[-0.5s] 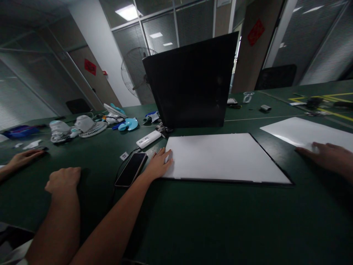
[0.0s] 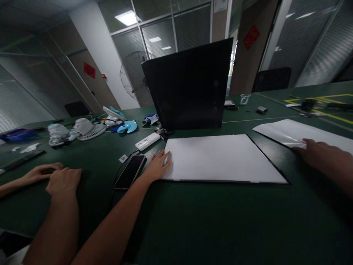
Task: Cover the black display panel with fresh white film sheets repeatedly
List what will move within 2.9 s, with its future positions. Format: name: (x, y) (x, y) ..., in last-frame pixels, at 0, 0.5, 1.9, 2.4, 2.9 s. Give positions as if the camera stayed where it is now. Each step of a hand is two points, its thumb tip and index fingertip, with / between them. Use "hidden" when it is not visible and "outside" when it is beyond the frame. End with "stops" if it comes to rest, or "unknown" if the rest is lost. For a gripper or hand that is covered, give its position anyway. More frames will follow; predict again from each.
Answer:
glossy white film sheet: (309, 136) (275, 129) (222, 159) (217, 158) (217, 158)
right hand: (295, 147)/(302, 142) (289, 143)/(291, 128) (257, 157)/(253, 148) (259, 153)/(261, 149) (260, 153)/(260, 150)

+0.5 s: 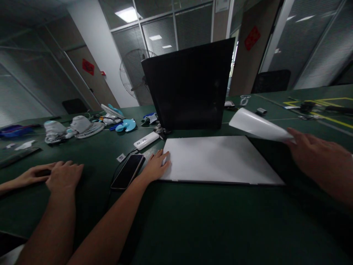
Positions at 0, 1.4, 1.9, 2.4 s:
glossy white film sheet: (276, 131) (222, 160) (217, 158) (217, 159)
right hand: (290, 146)/(292, 130) (256, 158)/(253, 150) (259, 155)/(261, 151) (259, 155)/(259, 151)

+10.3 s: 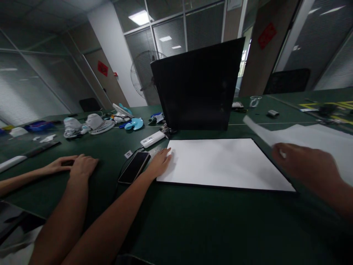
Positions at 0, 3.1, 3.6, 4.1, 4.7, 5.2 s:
translucent white film sheet: (292, 146) (216, 162) (216, 162) hidden hidden hidden
translucent white film sheet: hidden (333, 150) (281, 166) (228, 163) (215, 161) (214, 162)
right hand: (278, 152)/(278, 154) (300, 151)/(305, 154) (249, 167)/(244, 163) (259, 159)/(257, 155) (245, 166)/(243, 159) (278, 152)/(281, 142)

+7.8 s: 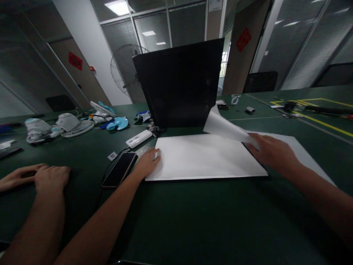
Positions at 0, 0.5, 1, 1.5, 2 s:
translucent white film sheet: (262, 142) (212, 158) (203, 156) (195, 156) (201, 156)
right hand: (248, 145)/(249, 137) (214, 183)/(204, 166) (237, 160)/(229, 149) (228, 160)/(224, 152) (240, 151)/(244, 145)

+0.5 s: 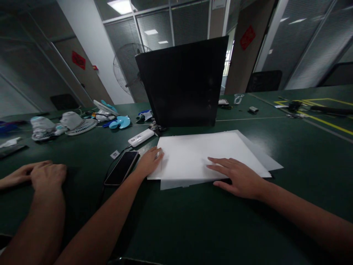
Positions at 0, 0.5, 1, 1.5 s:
translucent white film sheet: (215, 158) (206, 156) (198, 156) (204, 156)
right hand: (217, 184)/(207, 167) (240, 160)/(232, 150) (231, 161)/(227, 152) (243, 151)/(247, 145)

